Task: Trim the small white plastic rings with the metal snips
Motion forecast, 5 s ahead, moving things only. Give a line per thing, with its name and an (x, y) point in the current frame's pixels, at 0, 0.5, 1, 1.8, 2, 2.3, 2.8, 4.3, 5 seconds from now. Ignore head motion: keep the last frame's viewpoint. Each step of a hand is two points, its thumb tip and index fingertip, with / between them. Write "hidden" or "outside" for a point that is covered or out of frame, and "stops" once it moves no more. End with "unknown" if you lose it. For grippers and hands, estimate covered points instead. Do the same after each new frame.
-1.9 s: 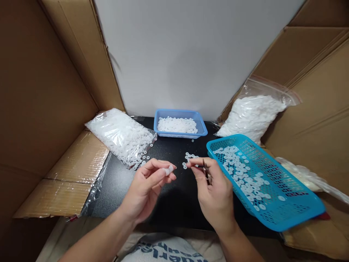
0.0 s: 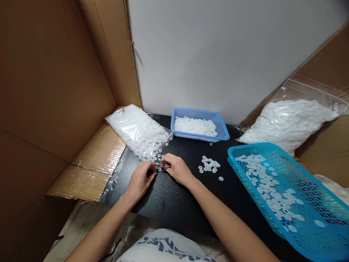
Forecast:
metal snips: (166, 164) (186, 175) (197, 184) (184, 201) (175, 194) (167, 169) (165, 170) (233, 188) (236, 188)
stack of white plastic rings: hidden (167, 174) (173, 177) (168, 198) (163, 194) hidden hidden (213, 182) (216, 185)
left hand: (156, 173)/(157, 169) (170, 171)/(167, 168) (175, 175)/(170, 167) (173, 200)/(169, 171) (164, 193)/(160, 174) (148, 180)/(147, 175) (151, 176)/(148, 171) (222, 178)/(217, 161) (226, 186)/(219, 170)
right hand: (163, 165)/(160, 166) (169, 174)/(167, 173) (177, 180)/(174, 179) (168, 198)/(167, 202) (162, 189)/(162, 192) (160, 167)/(162, 169) (156, 172)/(161, 172) (206, 190)/(207, 176) (212, 199)/(210, 177)

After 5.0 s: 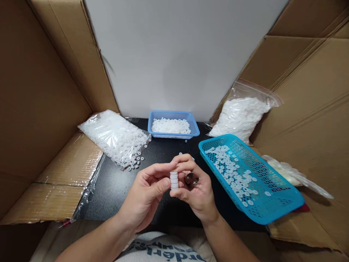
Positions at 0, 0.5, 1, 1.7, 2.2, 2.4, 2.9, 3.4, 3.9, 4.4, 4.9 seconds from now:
metal snips: (191, 180) (191, 184) (192, 190) (195, 184) (233, 169) (196, 185) (189, 182) (187, 180) (184, 179) (174, 175) (163, 181)
stack of white plastic rings: (174, 180) (172, 178) (171, 178) (167, 172) (167, 172) (169, 174) (170, 180) (169, 180) (167, 178) (159, 177) (146, 178)
left hand: (177, 179)/(176, 166) (175, 177)/(172, 166) (174, 179)/(166, 170) (172, 172)/(164, 169) (169, 169)/(165, 170) (173, 172)/(167, 172) (171, 175)/(168, 169) (171, 175)/(170, 166) (165, 170)/(166, 168) (136, 162)/(142, 170) (137, 174)/(142, 170)
right hand: (171, 194)/(173, 174) (170, 187)/(174, 170) (171, 184)/(171, 176) (178, 173)/(183, 176) (216, 160)/(216, 158) (175, 183)/(174, 165) (166, 184)/(168, 179) (165, 183)/(168, 180) (164, 182)/(166, 178) (156, 180)/(157, 176) (146, 181)/(145, 178)

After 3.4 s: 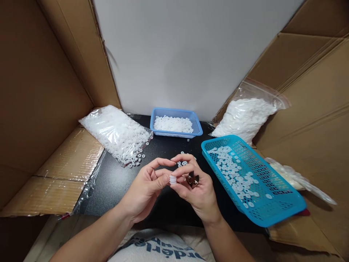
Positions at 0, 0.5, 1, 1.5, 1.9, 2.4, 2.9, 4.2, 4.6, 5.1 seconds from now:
metal snips: (191, 180) (188, 178) (177, 174) (165, 180) (162, 187) (182, 126) (147, 160) (149, 163) (146, 167) (178, 167)
stack of white plastic rings: (173, 179) (171, 177) (162, 175) (149, 176) (146, 181) hidden hidden hidden hidden hidden
tall stack of white plastic rings: hidden hidden hidden hidden hidden hidden hidden hidden (135, 167) (162, 170)
left hand: (176, 174)/(174, 165) (170, 169)/(170, 166) (139, 159)/(144, 167) (140, 171)/(145, 168) (145, 174)/(146, 169) (121, 170)/(127, 178) (131, 170)/(131, 172) (134, 170)/(135, 173) (133, 168)/(132, 169) (163, 169)/(159, 164)
right hand: (168, 182)/(171, 179) (167, 181)/(169, 177) (158, 178)/(159, 174) (148, 179)/(147, 176) (151, 181)/(144, 178) (176, 129)/(174, 127) (142, 161)/(141, 160) (143, 164)/(142, 166) (139, 169)/(141, 168) (159, 167)/(164, 166)

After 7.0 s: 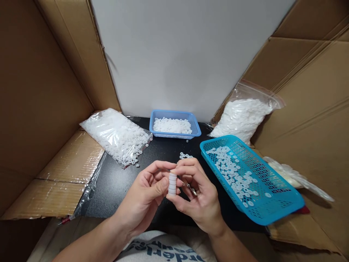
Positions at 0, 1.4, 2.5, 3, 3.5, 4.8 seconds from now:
metal snips: (190, 188) (196, 179) (183, 184) (183, 186) (183, 187) (190, 187)
tall stack of white plastic rings: (172, 183) (166, 185) (169, 191) (168, 192) (169, 193) (171, 189)
left hand: (177, 178)/(175, 167) (168, 179)/(171, 170) (177, 187)/(177, 178) (179, 189)/(178, 181) (180, 189)/(177, 182) (174, 176)/(172, 180)
right hand: (165, 193)/(169, 175) (194, 185)/(195, 154) (192, 183)/(178, 171) (193, 183)/(173, 173) (195, 183)/(171, 171) (165, 198)/(167, 175)

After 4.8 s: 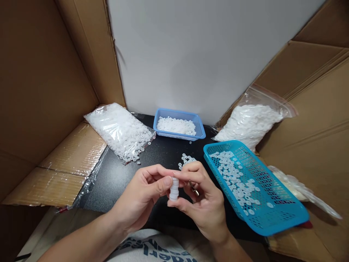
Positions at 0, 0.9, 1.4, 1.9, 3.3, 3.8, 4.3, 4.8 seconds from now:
metal snips: (195, 189) (196, 186) (192, 187) (195, 193) (239, 185) (216, 185) (213, 183) (210, 185)
tall stack of white plastic rings: (174, 189) (180, 182) (176, 184) (179, 181) (225, 175) (202, 183) (199, 184) (198, 186)
left hand: (180, 177)/(177, 181) (182, 189)/(181, 169) (180, 181)/(178, 171) (185, 177)/(178, 166) (238, 168)/(229, 165) (207, 175)/(202, 169) (210, 181)/(195, 170) (210, 180)/(195, 171)
right hand: (167, 198)/(171, 175) (175, 193)/(182, 174) (172, 195)/(179, 175) (173, 187)/(184, 176) (214, 177)/(224, 171) (194, 192)/(196, 176) (185, 194)/(194, 176) (184, 194)/(195, 178)

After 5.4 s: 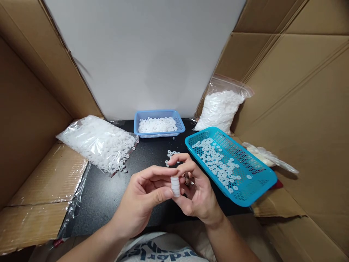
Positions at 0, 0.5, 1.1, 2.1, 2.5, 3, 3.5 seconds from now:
metal snips: (188, 180) (188, 175) (181, 179) (180, 180) (183, 175) (180, 183) (178, 182)
tall stack of white plastic rings: (176, 186) (168, 180) (166, 184) (168, 187) stops
left hand: (178, 189)/(176, 173) (174, 183)/(168, 170) (167, 188)/(168, 174) (173, 190)/(172, 177) (172, 192)/(168, 178) (174, 193)/(171, 178) (173, 191)/(172, 178)
right hand: (168, 193)/(174, 180) (181, 187)/(171, 164) (185, 181)/(173, 163) (186, 179)/(178, 164) (189, 175)/(180, 162) (185, 180)/(175, 167) (186, 181)/(170, 171)

